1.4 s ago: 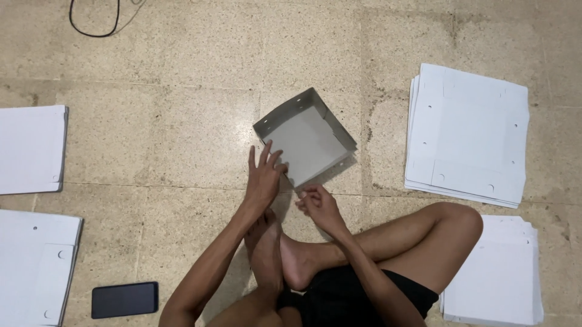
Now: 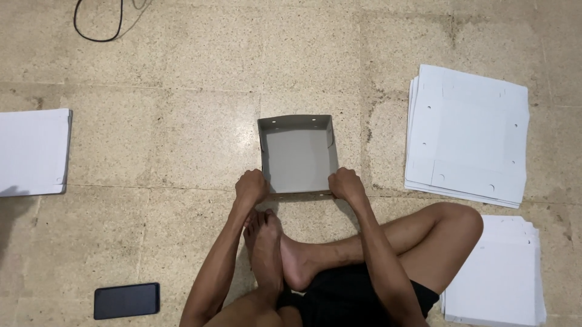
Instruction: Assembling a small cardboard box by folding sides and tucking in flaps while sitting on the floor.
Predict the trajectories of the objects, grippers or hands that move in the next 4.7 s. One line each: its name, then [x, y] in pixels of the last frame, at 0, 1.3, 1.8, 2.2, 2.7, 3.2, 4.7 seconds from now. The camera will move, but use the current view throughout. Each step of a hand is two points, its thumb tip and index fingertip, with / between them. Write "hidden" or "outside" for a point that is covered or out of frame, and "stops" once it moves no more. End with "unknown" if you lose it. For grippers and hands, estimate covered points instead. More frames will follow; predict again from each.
left hand: [262, 182]/[258, 187] [262, 183]/[257, 190] [273, 150]/[251, 149] [260, 137]/[263, 143] [258, 137]/[262, 142] [261, 139]/[261, 146] [261, 139]/[264, 148]
right hand: [335, 176]/[337, 187] [334, 178]/[339, 178] [327, 151]/[340, 147] [334, 126]/[327, 136] [334, 127]/[328, 136] [335, 130]/[328, 138] [334, 134]/[328, 141]

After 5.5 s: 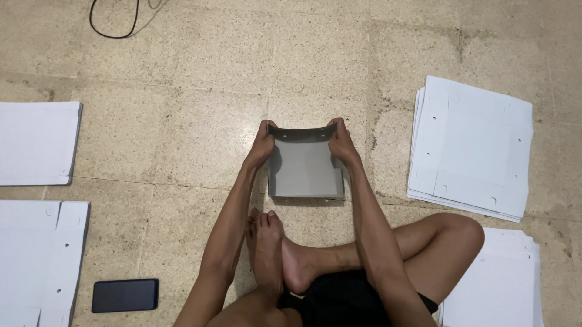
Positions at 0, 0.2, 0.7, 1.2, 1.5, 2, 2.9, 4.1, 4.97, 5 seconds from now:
left hand: [270, 137]/[278, 128] [271, 138]/[278, 130] [271, 139]/[277, 130] [271, 138]/[277, 130] [272, 137]/[277, 130] [272, 138]/[277, 130] [272, 138]/[278, 130] [276, 134]/[278, 121] [338, 201]/[334, 183] [337, 201]/[334, 183]
right hand: [337, 135]/[329, 126] [336, 136]/[328, 127] [337, 138]/[328, 129] [337, 138]/[329, 129] [337, 137]/[328, 128] [337, 138]/[328, 128] [337, 138]/[328, 128] [334, 134]/[335, 119] [341, 182]/[340, 175] [341, 182]/[340, 175]

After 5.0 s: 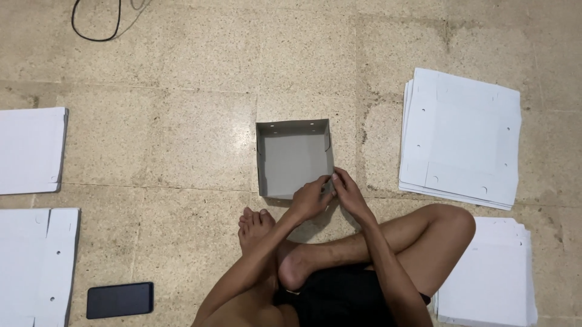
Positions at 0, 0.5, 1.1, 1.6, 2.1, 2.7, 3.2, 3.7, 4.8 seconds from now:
left hand: [330, 195]/[327, 177] [329, 193]/[330, 181] [328, 190]/[329, 180] [323, 187]/[325, 178] [319, 187]/[325, 178] [319, 189]/[325, 178] [321, 187]/[326, 177] [321, 188]/[326, 177] [262, 178]/[247, 166]
right hand: [333, 175]/[333, 169] [334, 171]/[332, 171] [337, 175]/[331, 177] [334, 178]/[331, 185] [336, 178]/[331, 186] [334, 178]/[329, 185] [329, 178]/[326, 183] [331, 179]/[326, 183] [329, 183]/[332, 192]

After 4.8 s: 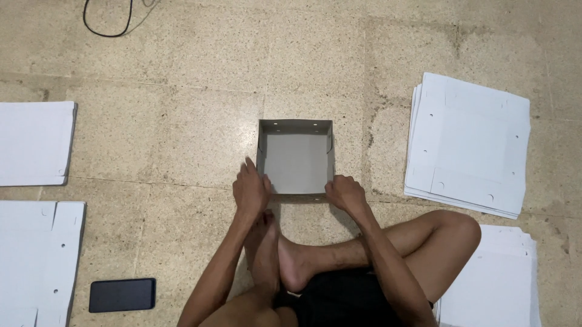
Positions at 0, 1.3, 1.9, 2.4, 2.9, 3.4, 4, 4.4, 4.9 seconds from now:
left hand: [265, 178]/[251, 165] [257, 183]/[256, 191] [256, 185]/[255, 190] [258, 186]/[255, 189] [260, 184]/[255, 189] [264, 186]/[254, 191] [262, 188]/[255, 191] stops

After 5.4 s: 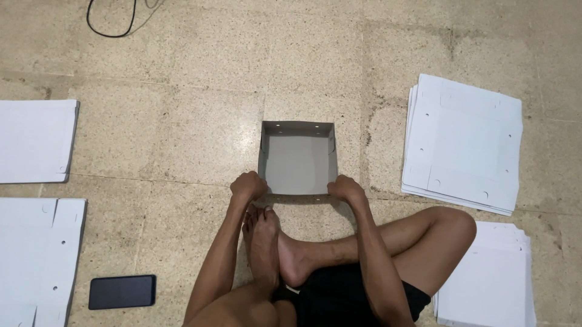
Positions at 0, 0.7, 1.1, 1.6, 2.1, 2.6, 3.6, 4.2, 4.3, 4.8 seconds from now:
left hand: [262, 182]/[254, 186] [268, 180]/[256, 189] [262, 182]/[255, 191] [262, 185]/[255, 188] [263, 184]/[256, 186] [264, 185]/[257, 189] [267, 136]/[268, 145] [267, 137]/[267, 148] [267, 137]/[267, 147] [270, 130]/[276, 119]
right hand: [331, 189]/[340, 187] [329, 183]/[340, 190] [335, 185]/[339, 192] [334, 186]/[339, 191] [334, 186]/[340, 187] [331, 187]/[338, 189] [337, 136]/[330, 146] [337, 137]/[330, 147] [337, 136]/[330, 146] [334, 137]/[332, 123]

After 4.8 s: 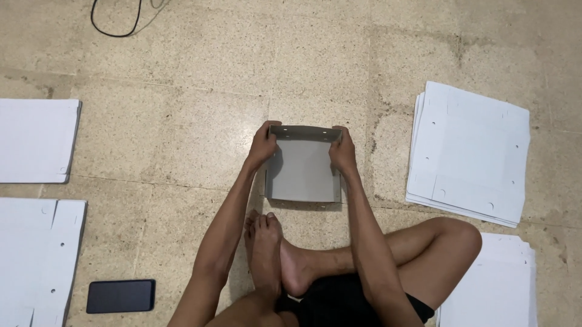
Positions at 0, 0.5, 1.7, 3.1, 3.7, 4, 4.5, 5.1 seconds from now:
left hand: [272, 135]/[278, 123] [271, 132]/[279, 130] [274, 134]/[273, 123] [265, 190]/[258, 196] [269, 178]/[260, 193] [271, 169]/[256, 159] [304, 211]/[297, 192] [281, 201]/[283, 200]
right hand: [337, 143]/[336, 129] [336, 142]/[331, 132] [335, 141]/[336, 128] [339, 194]/[343, 199] [334, 201]/[338, 208] [300, 205]/[303, 225] [330, 209]/[326, 192] [331, 203]/[326, 199]

